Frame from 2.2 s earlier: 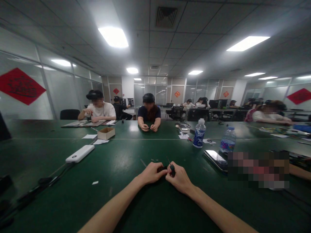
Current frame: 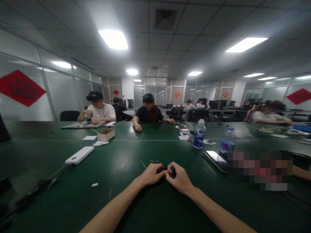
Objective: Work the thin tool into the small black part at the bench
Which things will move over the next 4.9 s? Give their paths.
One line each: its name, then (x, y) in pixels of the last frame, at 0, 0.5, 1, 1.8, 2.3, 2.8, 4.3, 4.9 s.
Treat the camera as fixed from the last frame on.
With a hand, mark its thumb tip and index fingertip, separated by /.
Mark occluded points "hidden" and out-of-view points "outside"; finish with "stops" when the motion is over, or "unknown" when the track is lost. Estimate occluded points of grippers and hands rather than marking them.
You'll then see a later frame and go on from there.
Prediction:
small black part: (160, 170) (159, 166) (158, 165) (158, 164) (156, 161) (157, 158) (158, 161) (155, 158)
left hand: (167, 171)/(163, 175) (166, 165)/(162, 171) (162, 159)/(161, 167) (161, 160)/(160, 165) (156, 156)/(158, 161) (160, 159)/(159, 161) (163, 163)/(161, 163) (159, 158)/(157, 160)
right hand: (168, 172)/(171, 173) (168, 170)/(172, 171) (169, 166)/(172, 171) (167, 166)/(172, 175) (167, 167)/(171, 176) (167, 167)/(172, 176) (170, 162)/(171, 170) (167, 166)/(169, 173)

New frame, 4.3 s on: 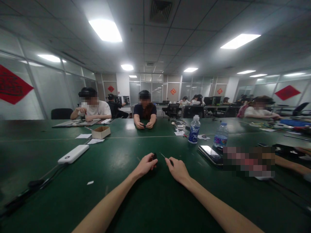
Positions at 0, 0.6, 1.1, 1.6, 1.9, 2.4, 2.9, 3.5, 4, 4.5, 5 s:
small black part: (154, 157) (151, 154) (152, 155) (152, 155) (152, 155) (153, 155) (154, 157) (149, 154) (143, 155) stops
left hand: (159, 159)/(157, 159) (155, 154)/(153, 157) (156, 156)/(155, 158) (156, 156)/(156, 156) (156, 156)/(156, 155) (157, 157)/(156, 154) (159, 159)/(158, 158) (151, 153)/(150, 155) (143, 152)/(144, 156) (145, 154)/(145, 157) (146, 154)/(145, 157)

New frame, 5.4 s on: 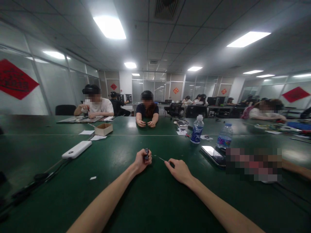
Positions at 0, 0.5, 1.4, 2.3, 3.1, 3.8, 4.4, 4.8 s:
small black part: (146, 154) (147, 152) (153, 154) stops
left hand: (147, 153)/(148, 155) (149, 155)/(149, 154) (153, 156)/(154, 155) (157, 154)/(157, 156) (155, 154)/(156, 156) (157, 154)/(157, 156) (158, 156)/(156, 159) (155, 154)/(156, 156)

